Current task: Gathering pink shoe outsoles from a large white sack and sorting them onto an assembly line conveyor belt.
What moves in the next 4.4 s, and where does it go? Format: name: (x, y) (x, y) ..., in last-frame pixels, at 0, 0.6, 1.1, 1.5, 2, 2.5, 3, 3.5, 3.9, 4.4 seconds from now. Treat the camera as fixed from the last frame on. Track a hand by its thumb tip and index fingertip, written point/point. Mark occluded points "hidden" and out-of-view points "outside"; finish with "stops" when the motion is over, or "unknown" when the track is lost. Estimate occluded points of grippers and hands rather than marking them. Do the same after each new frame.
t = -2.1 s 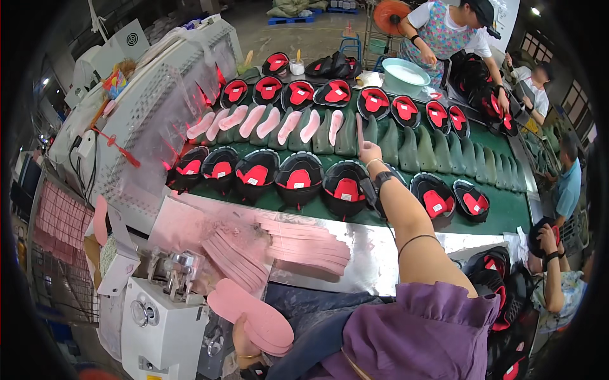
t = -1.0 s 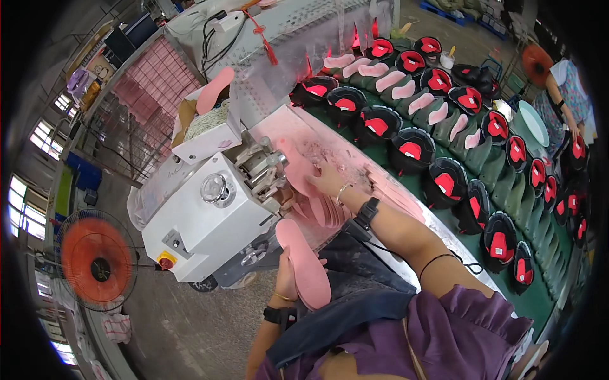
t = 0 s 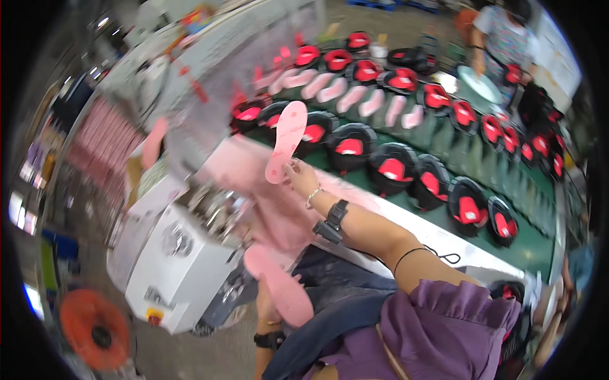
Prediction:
pink insole: (286, 142) (446, 129) (429, 129) stops
pink insole: hidden hidden (289, 256) (255, 213) (265, 205) (277, 151) (449, 143) (444, 138) stops
pink insole: hidden hidden hidden hidden hidden hidden hidden (300, 277) (294, 245) (250, 190)
thin bunch of pink insoles: (279, 285) (289, 279) (277, 281) (284, 292) (283, 289) (282, 292) (284, 285) (281, 283) (278, 294) (288, 302)
left hand: (262, 276)/(283, 268) (278, 273)/(296, 270) (275, 270)/(284, 265) (263, 278)/(291, 278) (268, 278)/(289, 275) (268, 283)/(281, 280) (272, 278)/(282, 275) (286, 277)/(288, 269) (257, 280)/(283, 274) (267, 289)/(293, 286)
right hand: (284, 166)/(285, 166) (434, 148)/(435, 140) (291, 252)/(295, 247) (257, 206)/(264, 191) (273, 191)/(280, 188) (266, 172)/(268, 175) (440, 160)/(446, 155) (320, 224)/(319, 222) (292, 239)/(289, 231) (277, 204)/(282, 195)

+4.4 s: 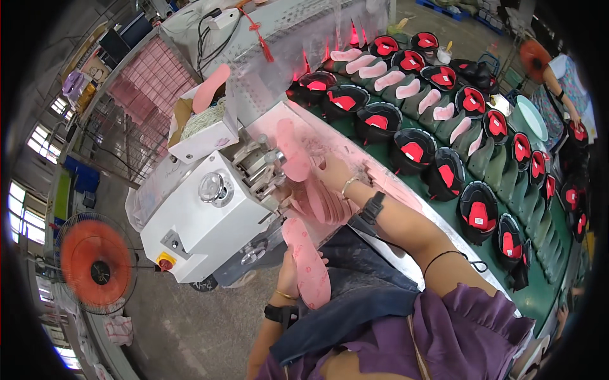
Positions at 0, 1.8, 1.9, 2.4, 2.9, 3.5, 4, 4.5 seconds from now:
pink insole: (292, 150) (486, 152) stops
thin bunch of pink insoles: (306, 261) (322, 246) (332, 246) (332, 264) (329, 270) (335, 270) (331, 274) (333, 277)
left hand: (290, 245)/(314, 247) (331, 243)/(338, 238) (340, 253)/(345, 251) (292, 231)/(301, 220) (302, 222)/(307, 219) (246, 254)/(257, 256) (280, 248)/(284, 247) (295, 219)/(298, 215)
right hand: (314, 169)/(319, 162) (343, 201)/(345, 183) (320, 214)/(323, 187) (315, 232)/(303, 200) (309, 238)/(293, 205) (324, 235)/(307, 204) (321, 235)/(301, 216) (323, 241)/(297, 215)

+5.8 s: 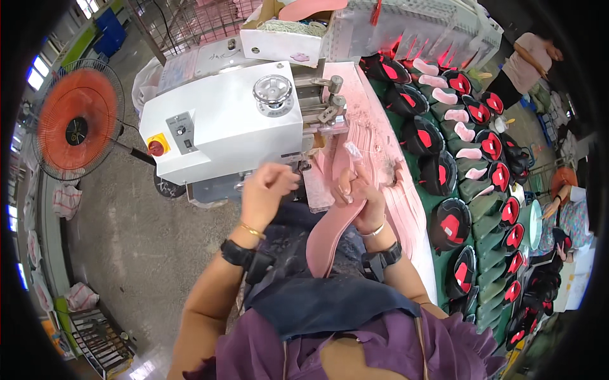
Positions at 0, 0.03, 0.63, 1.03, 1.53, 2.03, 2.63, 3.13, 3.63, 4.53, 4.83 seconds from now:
thin bunch of pink insoles: (332, 228) (331, 228) (327, 231) (334, 235) (334, 234) (332, 235) (336, 236) (337, 237) (338, 238) (323, 245) (317, 243)
left hand: (279, 166)/(281, 166) (290, 170)/(292, 169) (327, 155)/(330, 154) (291, 145)/(292, 146) (322, 193)/(320, 187) (322, 182)/(321, 175) (325, 191)/(327, 182) (321, 191)/(315, 196) (255, 218)/(256, 210) (181, 203)/(180, 203) (257, 243)/(260, 237)
right hand: (357, 191)/(347, 151) (356, 190)/(345, 150) (349, 188)/(329, 146) (361, 197)/(346, 150) (358, 193)/(346, 148) (354, 191)/(338, 152) (359, 192)/(340, 154) (362, 193)/(341, 156) (360, 192)/(344, 162) (351, 194)/(333, 176) (311, 187)/(311, 194)

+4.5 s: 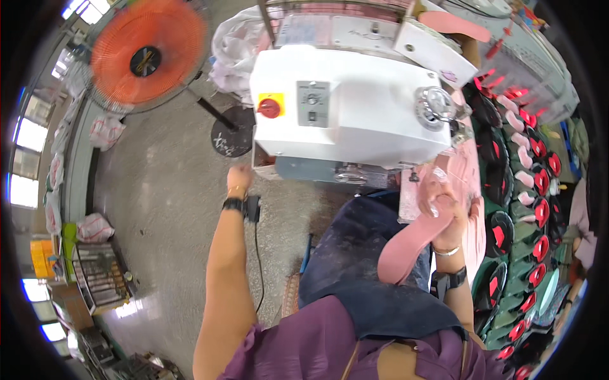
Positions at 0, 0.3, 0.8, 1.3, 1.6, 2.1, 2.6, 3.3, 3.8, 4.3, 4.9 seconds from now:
thin bunch of pink insoles: (414, 239) (409, 237) (402, 234) (411, 243) (410, 245) (410, 248) (428, 256) hidden hidden hidden hidden
thick stack of pink insoles: hidden hidden (472, 246) (466, 247) (465, 249) (465, 254) (456, 301) (470, 270) (437, 252) (429, 261) (414, 260)
left hand: (250, 169)/(247, 169) (338, 225)/(339, 219) (412, 233)/(417, 226) (424, 238)/(426, 238) (423, 239)/(424, 240) (424, 239)/(423, 244) (445, 250)/(440, 255) (452, 259)/(449, 245) (432, 236)/(433, 226) (426, 240)/(425, 237) (405, 239)/(408, 239)
right hand: (450, 197)/(436, 177) (415, 182)/(412, 189) (463, 239)/(473, 233) (448, 268)/(462, 254) (443, 271)/(458, 258) (443, 272)/(461, 260) (445, 311)/(457, 297) (468, 285)/(462, 267) (430, 261)/(439, 241) (431, 275)/(452, 256) (435, 275)/(450, 267)

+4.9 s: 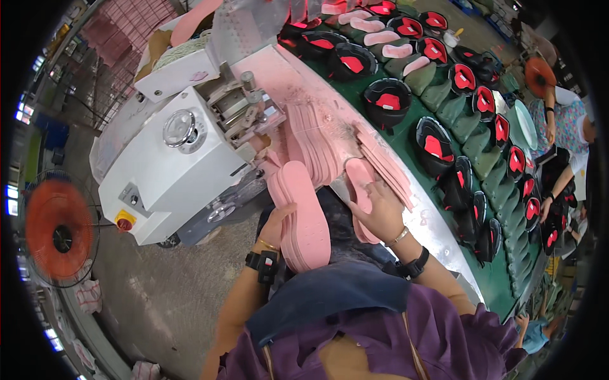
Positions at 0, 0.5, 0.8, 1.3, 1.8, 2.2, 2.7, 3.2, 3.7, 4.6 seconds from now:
thick stack of pink insoles: (301, 217) (299, 211) (297, 217) (284, 229) (287, 231) (279, 228) (281, 226) (283, 228) (281, 237) (279, 243)
small stack of pink insoles: (364, 198) (376, 218) stops
pink insole: hidden (308, 208) (309, 206) (281, 124) (291, 126) (314, 72) (436, 76) (435, 67) stops
pink insole: hidden hidden hidden hidden hidden hidden hidden (315, 220) (321, 209) (301, 146)
left hand: (291, 206)/(300, 203) (290, 199)/(299, 195) (289, 197)/(297, 194) (273, 221)/(280, 210) (274, 221)/(279, 211) (267, 219)/(272, 211) (269, 221)/(275, 212) (276, 221)/(281, 217) (277, 222)/(289, 218) (270, 238)/(277, 229)
right hand: (351, 207)/(364, 187) (315, 202)/(318, 178) (313, 200)/(313, 177) (290, 131)/(296, 113) (303, 125)/(308, 120) (292, 89)/(288, 96) (424, 89)/(429, 87) (310, 200)/(309, 190) (310, 202)/(311, 189) (319, 133)/(323, 127)

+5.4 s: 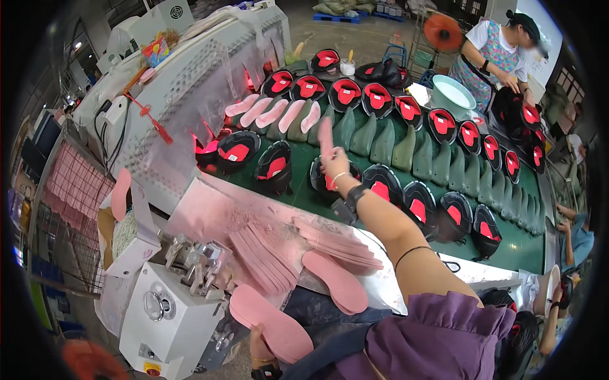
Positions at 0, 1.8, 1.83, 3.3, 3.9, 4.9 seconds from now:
thick stack of pink insoles: (271, 323) (275, 343) (275, 342) (280, 334) (282, 351) (282, 347)
pink insole: (326, 144) (328, 120) stops
pink insole: hidden (211, 241) (211, 235) (350, 122) stops
pink insole: hidden hidden hidden (280, 332) (254, 271) (236, 197)
left hand: (259, 327)/(261, 315) (265, 341)/(268, 332) (266, 341)/(269, 331) (273, 334)/(279, 328) (274, 349)/(283, 338) (278, 353)/(279, 344)
right hand: (324, 157)/(327, 153) (250, 251)/(255, 243) (255, 249)/(260, 241) (286, 268)/(285, 265) (245, 260)/(246, 241) (238, 218)/(244, 223)

